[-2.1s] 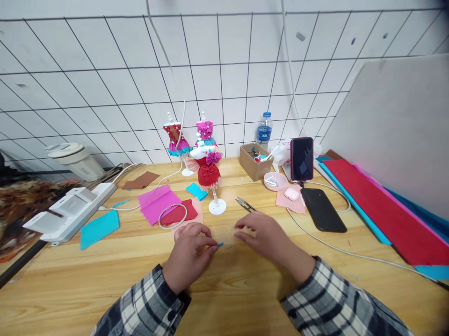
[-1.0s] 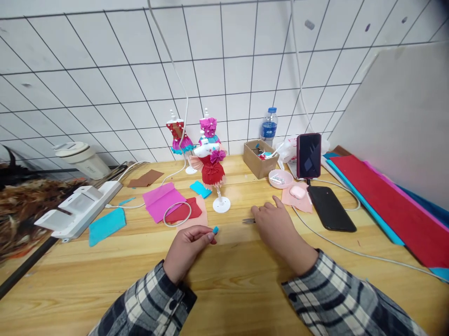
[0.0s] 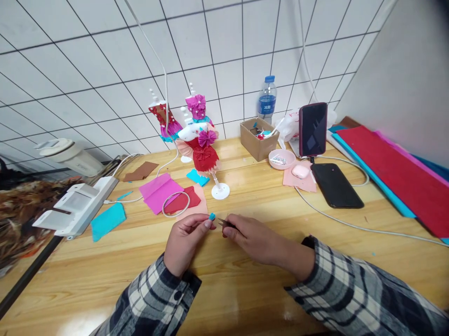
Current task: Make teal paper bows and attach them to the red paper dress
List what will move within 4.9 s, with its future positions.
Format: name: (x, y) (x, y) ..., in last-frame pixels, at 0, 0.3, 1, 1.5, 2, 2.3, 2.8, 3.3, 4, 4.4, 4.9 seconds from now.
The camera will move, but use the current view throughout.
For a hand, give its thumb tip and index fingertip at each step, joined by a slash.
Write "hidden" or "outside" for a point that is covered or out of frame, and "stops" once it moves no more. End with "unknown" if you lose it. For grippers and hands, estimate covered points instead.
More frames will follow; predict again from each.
small folded teal paper bow: (212, 217) (215, 220) (220, 222) (220, 222) (220, 222) (220, 224) (221, 223) (220, 222) (219, 223) (219, 223) (216, 220)
black metal thread snips: (227, 223) (226, 226) (227, 227) (227, 227) (227, 227) (227, 228) (226, 227) (226, 226) (225, 226) (225, 225) (231, 208)
left hand: (212, 223)/(212, 220) (215, 225)/(215, 222) (217, 228)/(219, 226) (217, 228)/(219, 227) (217, 228)/(219, 227) (217, 229)/(219, 228) (218, 228)/(220, 227) (218, 227)/(220, 227) (217, 228)/(220, 226) (218, 226)/(220, 226) (215, 223)/(217, 224)
right hand: (225, 229)/(226, 236) (222, 235)/(223, 236) (221, 236)/(224, 242) (222, 235)/(227, 241) (223, 235)/(228, 242) (222, 234)/(229, 243) (222, 232)/(228, 241) (222, 229)/(230, 243) (222, 230)/(227, 243) (221, 229)/(224, 241) (229, 213)/(232, 223)

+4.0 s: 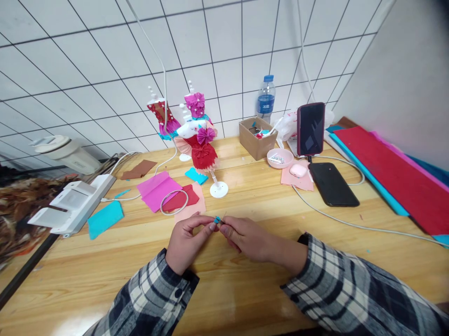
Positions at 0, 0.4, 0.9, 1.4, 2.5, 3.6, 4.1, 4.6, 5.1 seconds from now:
small folded teal paper bow: (217, 220) (217, 220) (214, 218) (219, 221) (206, 217) (217, 227) (218, 224) (212, 218) (210, 218)
black metal thread snips: (223, 223) (223, 222) (229, 205) (250, 201) (250, 201) (242, 203) (240, 202) (231, 220) (228, 223)
left hand: (215, 225)/(218, 223) (216, 223)/(218, 223) (214, 220)/(215, 221) (217, 224)/(222, 225) (211, 221)/(216, 217) (217, 231)/(220, 236) (220, 230)/(222, 233) (216, 221)/(216, 225) (213, 221)/(215, 222)
right hand: (220, 227)/(225, 240) (219, 226)/(222, 238) (227, 210)/(230, 220) (219, 223)/(216, 212) (217, 222)/(217, 227) (235, 214)/(233, 203) (244, 205)/(244, 201) (231, 228)/(235, 224) (223, 237)/(220, 226)

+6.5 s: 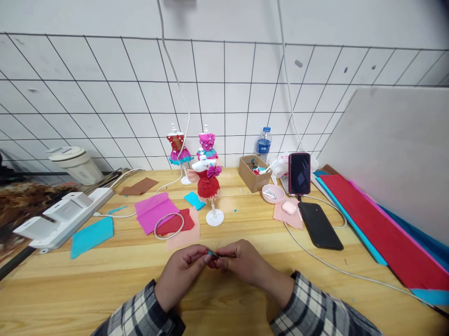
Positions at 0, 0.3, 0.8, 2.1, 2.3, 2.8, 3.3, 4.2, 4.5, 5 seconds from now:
small folded teal paper bow: (210, 252) (209, 253) (207, 252) (209, 252) (208, 250) (214, 261) (211, 251) (217, 262) (231, 272) (233, 267)
black metal thread snips: (217, 256) (219, 260) (218, 259) (217, 250) (233, 240) (241, 233) (241, 233) (237, 239) (232, 239) (227, 243)
left hand: (213, 258)/(214, 264) (213, 257)/(213, 262) (210, 256)/(211, 260) (212, 255)/(212, 260) (212, 252)/(211, 245) (213, 264)/(213, 233) (210, 254)/(213, 248) (215, 261)/(218, 263) (225, 271)/(232, 270) (228, 269)/(233, 271)
right hand: (213, 267)/(206, 268) (214, 271)/(207, 267) (214, 272)/(205, 263) (217, 260)/(211, 258) (232, 246)/(228, 233) (216, 261)/(213, 264) (215, 250)/(216, 253) (245, 228)/(240, 227) (245, 234)/(241, 231) (239, 240)/(234, 240)

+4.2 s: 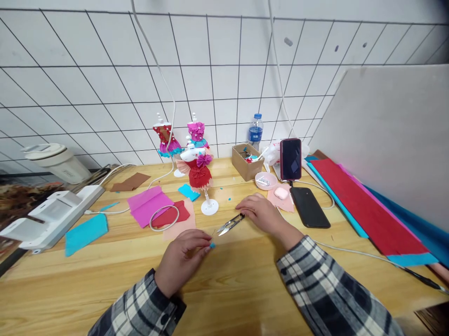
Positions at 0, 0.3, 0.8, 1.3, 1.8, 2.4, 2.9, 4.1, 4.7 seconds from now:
small folded teal paper bow: (212, 245) (226, 254) (229, 250) (226, 246) (210, 236) (213, 242) (206, 235) (216, 262) (220, 263)
black metal thread snips: (231, 224) (227, 224) (221, 229) (214, 233) stops
left hand: (210, 245)/(213, 247) (220, 253)/(226, 252) (224, 251)/(228, 252) (221, 245)/(225, 246) (212, 241)/(212, 242) (210, 248)/(216, 249) (207, 239)/(208, 241) (205, 262)/(215, 262) (210, 263)/(217, 265)
right hand: (239, 213)/(233, 212) (239, 219)/(235, 216) (233, 225)/(229, 225) (231, 220)/(229, 221) (210, 246)/(216, 230) (207, 246)/(218, 236) (207, 245)/(212, 235) (219, 252)/(216, 256) (222, 252)/(222, 256)

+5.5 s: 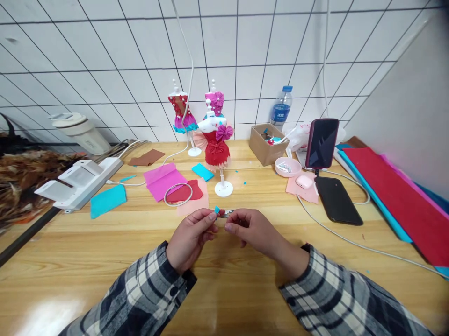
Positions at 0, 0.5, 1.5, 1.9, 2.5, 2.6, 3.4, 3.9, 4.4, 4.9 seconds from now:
small folded teal paper bow: (217, 210) (217, 212) (219, 210) (225, 219) (223, 222) (222, 223) (223, 221) (217, 211) (222, 223) (231, 243)
left hand: (218, 216)/(216, 216) (218, 217)/(216, 217) (223, 216)/(220, 217) (225, 225)/(227, 228) (222, 227)/(226, 230) (222, 225)/(225, 227) (222, 224)/(224, 227) (214, 215)/(216, 219) (214, 222)/(219, 225) (222, 236)/(229, 241)
right hand: (224, 226)/(227, 229) (228, 220)/(226, 218) (226, 223)/(229, 216) (224, 225)/(237, 213) (220, 227)/(233, 220) (221, 226)/(226, 218) (226, 222)/(226, 224) (221, 224)/(220, 221) (224, 230)/(225, 233) (232, 233)/(229, 237)

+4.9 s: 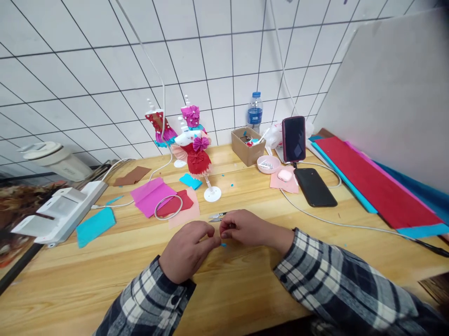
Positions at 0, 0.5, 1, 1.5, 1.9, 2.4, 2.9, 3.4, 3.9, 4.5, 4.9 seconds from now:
small folded teal paper bow: (223, 245) (221, 238) (212, 224) stops
left hand: (213, 240)/(221, 243) (213, 240)/(218, 242) (209, 226)/(208, 234) (214, 225)/(215, 230) (216, 229)/(218, 236) (215, 231)/(215, 235) (213, 230)/(214, 229) (211, 229)/(213, 228) (209, 227)/(207, 231) (210, 226)/(207, 228) (213, 226)/(214, 222)
right hand: (223, 236)/(221, 240) (222, 232)/(223, 234) (216, 229)/(216, 230) (214, 228)/(214, 221) (215, 230)/(214, 226) (214, 227)/(217, 227) (215, 224)/(217, 225) (216, 229)/(212, 228) (213, 230)/(211, 231) (212, 225)/(216, 228) (215, 227)/(217, 229)

